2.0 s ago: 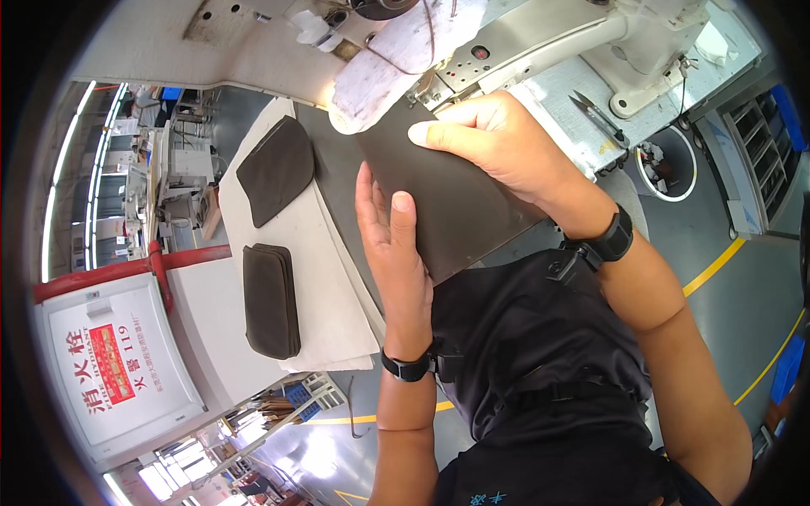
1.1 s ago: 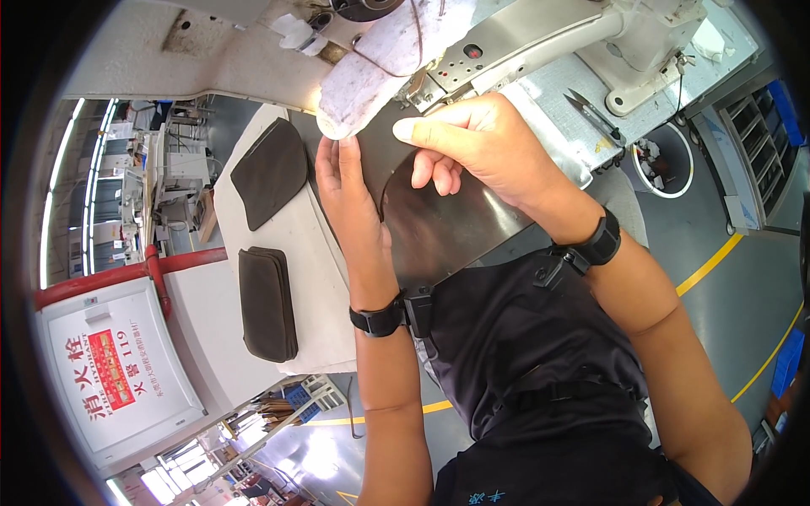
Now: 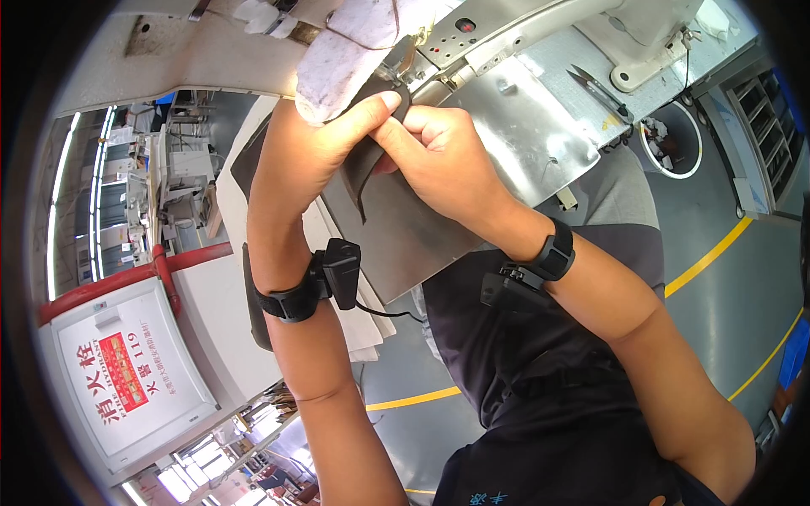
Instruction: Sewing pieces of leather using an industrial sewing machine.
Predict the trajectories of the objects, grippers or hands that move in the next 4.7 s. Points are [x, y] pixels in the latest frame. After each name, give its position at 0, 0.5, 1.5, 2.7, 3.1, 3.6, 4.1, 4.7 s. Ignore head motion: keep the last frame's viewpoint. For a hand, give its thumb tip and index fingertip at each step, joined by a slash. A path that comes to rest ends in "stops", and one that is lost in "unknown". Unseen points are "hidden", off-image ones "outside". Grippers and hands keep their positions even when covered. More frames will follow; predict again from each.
dark brown leather piece: [362, 158] [366, 182] [429, 185] [368, 162] [366, 186] [365, 183] [375, 159] [377, 152]
left hand: [386, 104]/[378, 67] [390, 101]/[377, 84] [385, 104]/[380, 90] [361, 83]/[380, 72] [375, 96]/[394, 88] [375, 93]/[392, 121] [369, 147]/[367, 122] [309, 150]/[290, 159]
right hand: [376, 121]/[383, 157] [378, 121]/[389, 159] [406, 116]/[428, 143] [410, 113]/[410, 143] [415, 103]/[403, 129] [419, 98]/[406, 122] [468, 155]/[463, 161] [474, 150]/[465, 150]

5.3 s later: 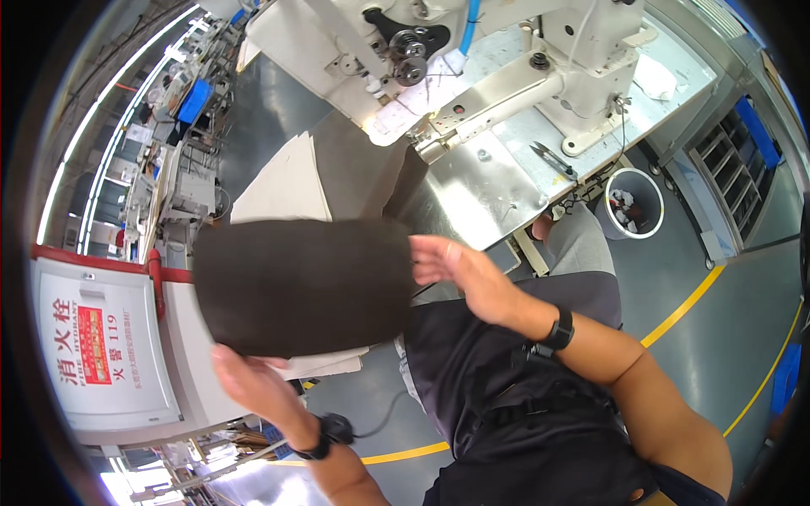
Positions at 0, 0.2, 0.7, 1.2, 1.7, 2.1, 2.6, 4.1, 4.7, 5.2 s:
dark brown leather piece: [304, 286] [402, 281] [426, 259] [404, 212] [404, 209] [400, 205] [400, 199] [413, 197] [411, 198] [371, 208]
left hand: [213, 347]/[231, 329] [326, 337]/[348, 335] [412, 191]/[412, 187] [403, 158]/[408, 164] [398, 154]/[393, 159] [402, 148]/[399, 149] [400, 145]/[396, 143] [406, 167]/[396, 140] [401, 165]/[393, 142] [410, 171]/[397, 150]
right hand: [443, 244]/[409, 243] [479, 236]/[448, 240] [446, 213]/[433, 227] [418, 187]/[413, 198] [420, 168]/[418, 188] [417, 164]/[409, 178] [417, 159]/[435, 189] [420, 164]/[412, 173] [424, 160]/[414, 176] [430, 159]/[417, 174]

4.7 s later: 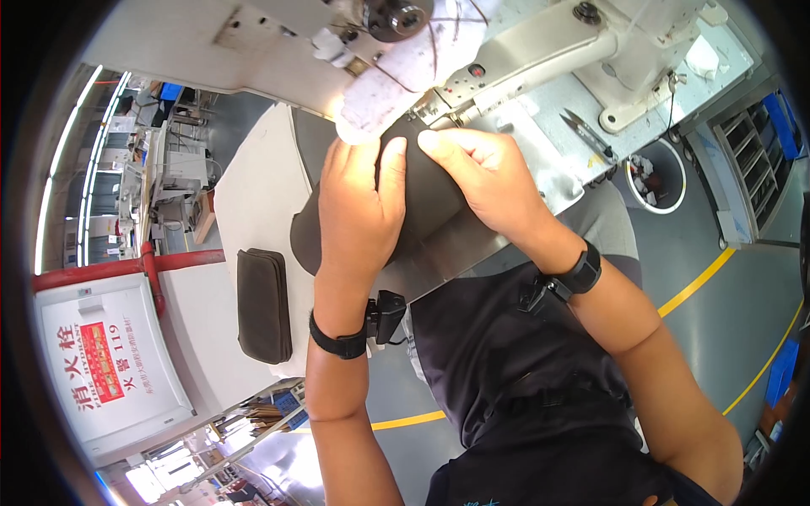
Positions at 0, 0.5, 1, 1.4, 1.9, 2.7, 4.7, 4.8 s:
dark brown leather piece: [411, 200] [367, 211] [354, 204] [352, 210] [390, 184] [391, 172] [385, 168] [383, 166]
black thread snips: [589, 134] [589, 134] [589, 134] [589, 134] [589, 134] [601, 125] [579, 121] [575, 119]
left hand: [396, 146]/[384, 114] [409, 154]/[390, 126] [419, 166]/[402, 126] [419, 164]/[402, 125] [348, 118]/[343, 91] [388, 96]/[423, 80] [368, 97]/[360, 116] [366, 100]/[355, 101]
right hand: [428, 140]/[415, 159] [435, 137]/[419, 156] [447, 147]/[435, 176] [453, 149]/[438, 172] [499, 139]/[481, 145] [615, 142]/[606, 116] [593, 138]/[589, 112] [591, 136]/[587, 110]

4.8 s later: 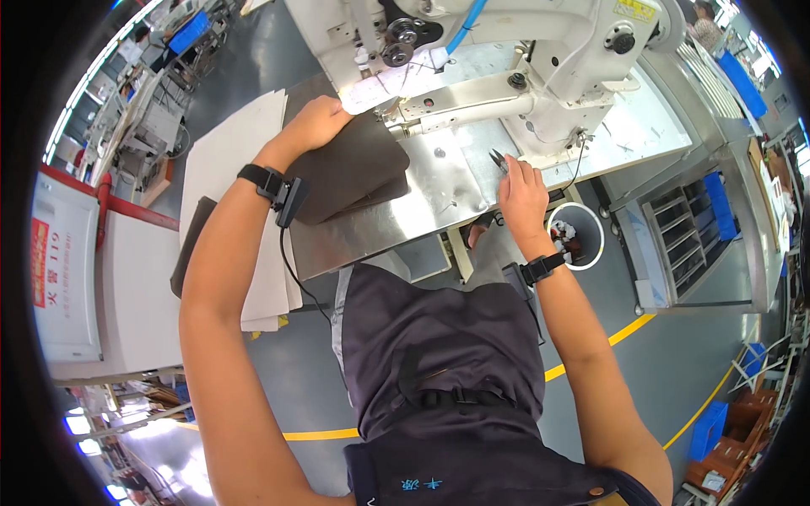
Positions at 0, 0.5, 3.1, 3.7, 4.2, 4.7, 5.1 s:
dark brown leather piece: [380, 194] [380, 194] [380, 194] [380, 194] [368, 175] [336, 171] [286, 158]
dark brown leather piece: [344, 164] [344, 167] [232, 171] [309, 192] [261, 190] stops
left hand: [350, 110]/[341, 109] [348, 112]/[332, 128] [232, 98]/[234, 110] [304, 210]/[298, 176] [371, 145]/[366, 126] [344, 141]/[340, 131] [330, 136]/[345, 119]

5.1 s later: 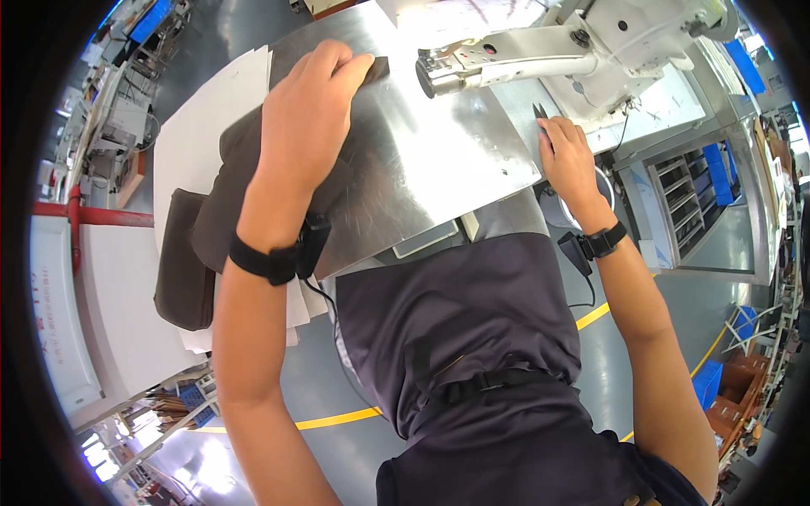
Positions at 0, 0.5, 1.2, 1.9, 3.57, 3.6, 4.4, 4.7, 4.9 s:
dark brown leather piece: [297, 120] [347, 118] [303, 131] stops
dark brown leather piece: [240, 202] [240, 202] [308, 224] [254, 277] stops
black thread snips: [542, 118] [540, 117] [541, 116] [539, 116] [538, 116] [538, 115] [552, 129] [562, 132] [551, 93]
left hand: [347, 89]/[367, 66] [372, 144]/[393, 110] [324, 235]/[283, 192] [412, 56]/[404, 34] [420, 7]/[396, 6] [422, 7]/[399, 4] [438, 58]/[416, 35] [455, 72]/[441, 46] [438, 62]/[427, 45]
right hand: [545, 138]/[543, 122] [539, 138]/[539, 122] [544, 137]/[542, 120] [541, 139]/[541, 122] [539, 140]/[542, 119] [539, 140]/[543, 118] [559, 144]/[558, 124] [572, 144]/[561, 120] [541, 118]/[555, 75]

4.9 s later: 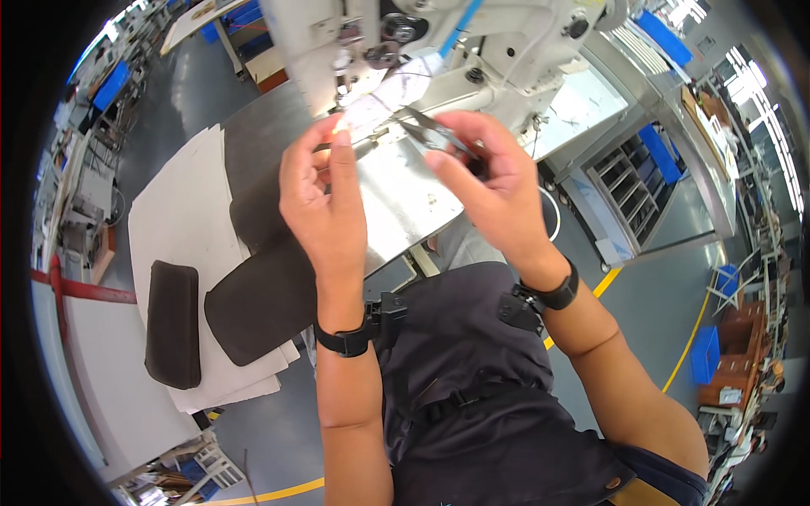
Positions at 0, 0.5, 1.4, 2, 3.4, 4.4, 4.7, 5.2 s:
black thread snips: [438, 137] [425, 119] [477, 148] [492, 180] [441, 146] stops
left hand: [345, 135]/[337, 122] [347, 138]/[326, 121] [349, 119]/[344, 115] [359, 136]/[353, 127] [337, 136]/[330, 120] [317, 142]/[330, 136] [319, 144]/[328, 139] [346, 186]/[347, 196]
right hand: [431, 160]/[438, 121] [411, 136]/[421, 101] [458, 159]/[461, 131] [484, 188]/[487, 169] [448, 165]/[449, 144] stops

